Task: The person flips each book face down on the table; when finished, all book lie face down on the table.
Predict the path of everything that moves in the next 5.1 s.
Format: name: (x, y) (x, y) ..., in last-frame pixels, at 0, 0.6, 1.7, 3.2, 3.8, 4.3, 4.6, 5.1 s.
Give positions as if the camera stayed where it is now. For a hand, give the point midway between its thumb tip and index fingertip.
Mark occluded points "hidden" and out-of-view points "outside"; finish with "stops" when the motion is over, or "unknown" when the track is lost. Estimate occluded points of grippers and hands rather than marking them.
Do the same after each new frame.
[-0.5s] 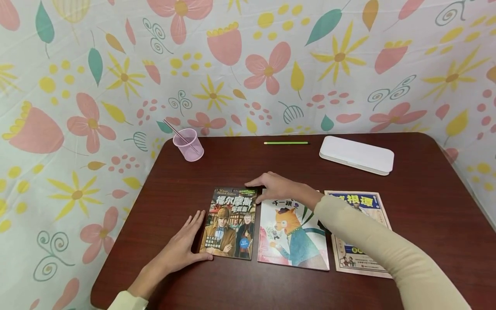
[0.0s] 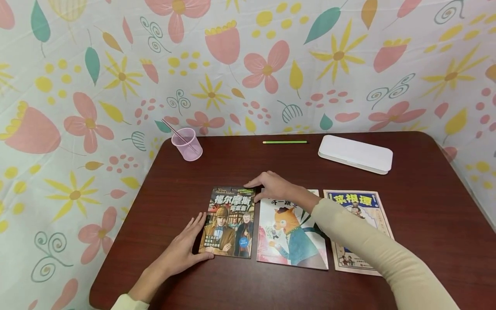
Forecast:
dark Sherlock Holmes book: (229, 220) (228, 218) (221, 210) (204, 188) (211, 190) (219, 196) (224, 205) (225, 206)
left hand: (219, 232) (216, 232) (204, 232) (179, 214) (187, 221) (201, 229) (208, 237) (213, 241)
right hand: (256, 193) (256, 193) (254, 187) (244, 161) (243, 161) (245, 166) (245, 173) (245, 172)

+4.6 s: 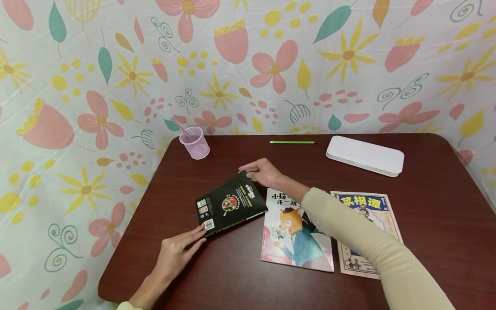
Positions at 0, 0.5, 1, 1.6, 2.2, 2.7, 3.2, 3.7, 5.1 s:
dark Sherlock Holmes book: (230, 204) (231, 205) (230, 206) (230, 206) (231, 207) (228, 206) (228, 208) (231, 213) (233, 217)
left hand: (213, 236) (218, 240) (208, 221) (214, 205) (219, 211) (217, 212) (215, 217) (217, 225) (219, 234)
right hand: (251, 173) (251, 172) (250, 176) (262, 200) (263, 199) (261, 195) (262, 193) (263, 192) (265, 185)

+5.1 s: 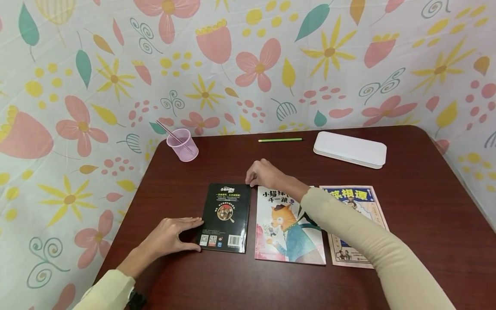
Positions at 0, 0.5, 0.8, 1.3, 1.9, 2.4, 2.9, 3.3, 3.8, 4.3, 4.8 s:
white book with orange cat: (289, 223) (289, 223) (289, 223) (289, 223) (289, 223) (289, 222) (289, 221) (287, 219) (286, 215) (283, 210) (281, 197)
left hand: (211, 236) (209, 207) (227, 199) (256, 215) (270, 233) (271, 235) (271, 233) (269, 231) (265, 229) (264, 228) (258, 217)
right hand: (256, 184) (264, 178) (283, 186) (312, 194) (317, 194) (317, 195) (317, 194) (316, 193) (318, 189) (321, 185) (322, 175)

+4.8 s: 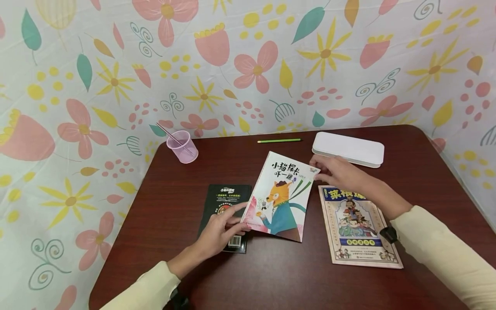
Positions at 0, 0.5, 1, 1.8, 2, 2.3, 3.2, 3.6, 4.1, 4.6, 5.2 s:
white book with orange cat: (280, 196) (276, 183) (276, 178) (284, 194) (285, 197) (286, 201) (287, 205) stops
left hand: (257, 216) (251, 205) (246, 206) (260, 232) (264, 236) (268, 240) (279, 249) (277, 241) (260, 200) (259, 200) (262, 203)
right hand: (320, 174) (320, 159) (320, 149) (310, 156) (308, 159) (305, 163) (304, 168) (303, 167) (303, 174) (317, 198) (326, 204)

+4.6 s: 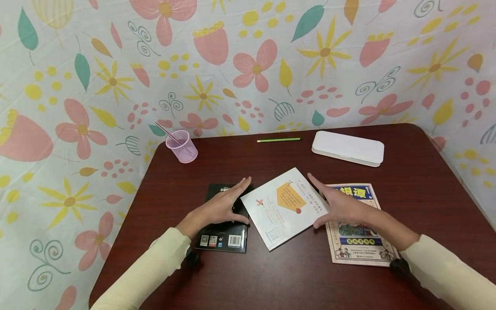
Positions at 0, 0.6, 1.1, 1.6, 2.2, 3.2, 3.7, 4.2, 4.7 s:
white book with orange cat: (286, 207) (286, 207) (285, 208) (284, 212) (283, 214) (285, 219) stops
left hand: (258, 200) (262, 203) (261, 205) (259, 216) (260, 231) (263, 244) (263, 245) (263, 245) (260, 238)
right hand: (317, 197) (326, 204) (326, 202) (325, 198) (319, 190) (314, 188) (313, 188) (313, 188) (314, 183)

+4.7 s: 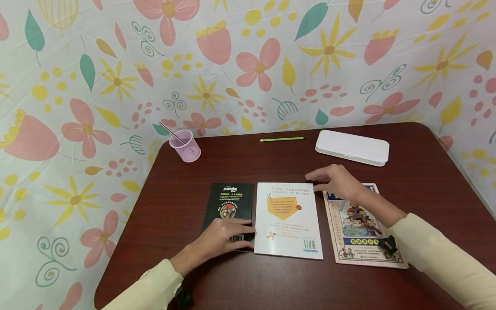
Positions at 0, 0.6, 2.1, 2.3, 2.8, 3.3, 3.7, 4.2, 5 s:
left hand: (263, 238) (261, 204) (346, 232) (347, 234) (347, 238) stops
right hand: (317, 183) (338, 174) (381, 189) (382, 191) (382, 193) (382, 193) (382, 193) (382, 192) (387, 184)

